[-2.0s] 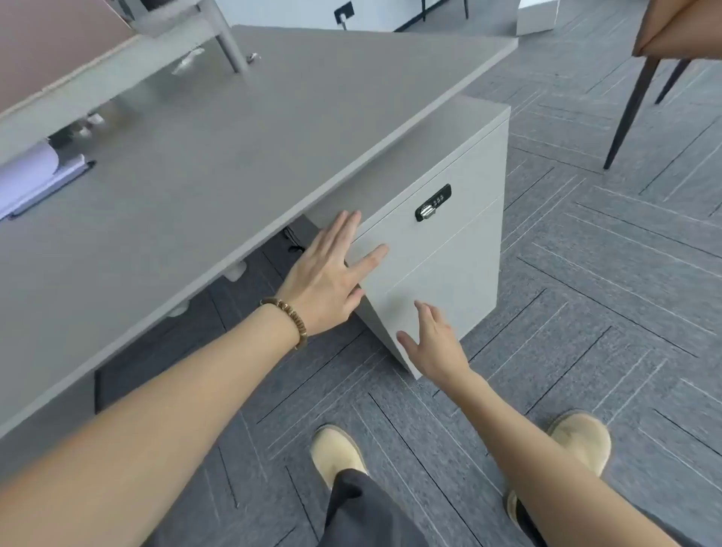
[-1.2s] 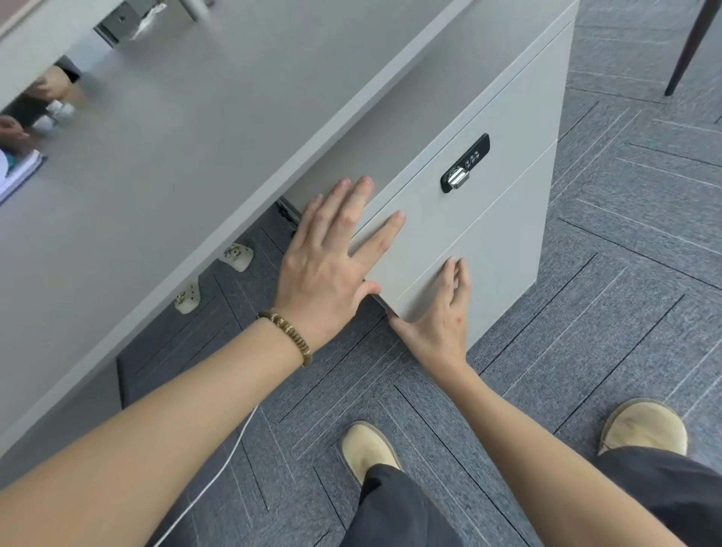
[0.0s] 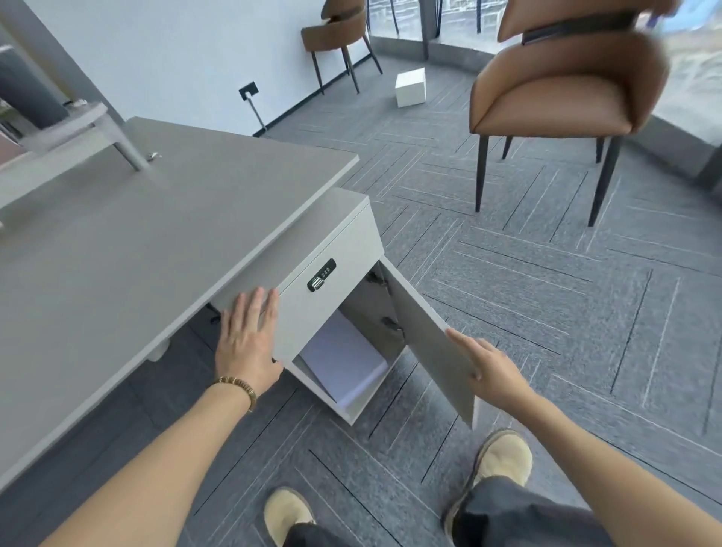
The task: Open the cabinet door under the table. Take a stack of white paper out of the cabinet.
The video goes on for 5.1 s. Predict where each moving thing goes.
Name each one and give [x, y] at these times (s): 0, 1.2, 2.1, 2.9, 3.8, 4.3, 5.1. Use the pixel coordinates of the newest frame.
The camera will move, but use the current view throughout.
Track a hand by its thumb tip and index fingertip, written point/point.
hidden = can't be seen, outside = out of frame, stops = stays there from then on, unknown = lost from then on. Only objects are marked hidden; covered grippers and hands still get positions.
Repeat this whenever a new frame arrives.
grey cabinet door: [433, 338] [452, 315] stops
stack of white paper: [341, 358] [341, 358] [341, 358] [338, 350] [365, 367] [369, 371] [380, 393]
left hand: [282, 366]/[269, 293] [312, 339]/[277, 299] [364, 376]/[341, 367] [351, 369]/[320, 376] [377, 402]/[350, 402] [369, 400]/[360, 408] [378, 426]/[370, 416]
right hand: [473, 376]/[450, 331] [436, 316]/[460, 276] [381, 358]/[388, 340] [366, 367]/[373, 345] [398, 381]/[406, 368] [396, 384]/[402, 377] [410, 403]/[420, 389]

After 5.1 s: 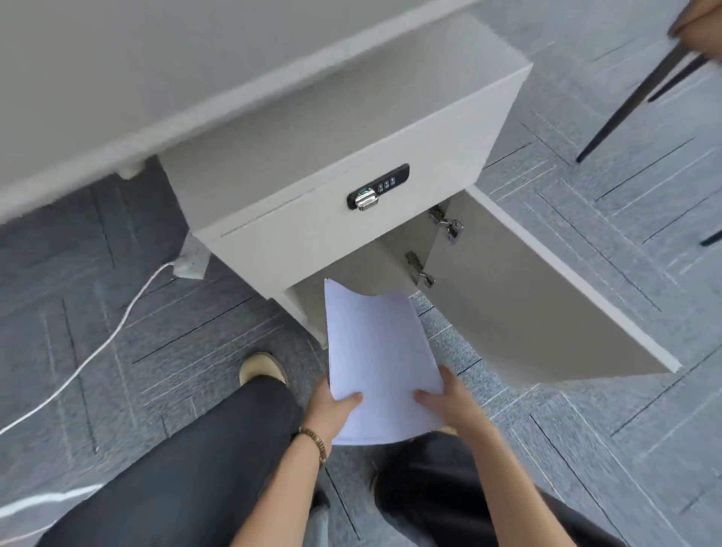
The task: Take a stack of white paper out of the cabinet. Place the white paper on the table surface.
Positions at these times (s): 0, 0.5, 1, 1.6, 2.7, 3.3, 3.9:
stack of white paper: [379, 363] outside hidden hidden hidden hidden outside
left hand: [361, 400]/[355, 380] outside unknown
right hand: [412, 394]/[426, 370] outside unknown

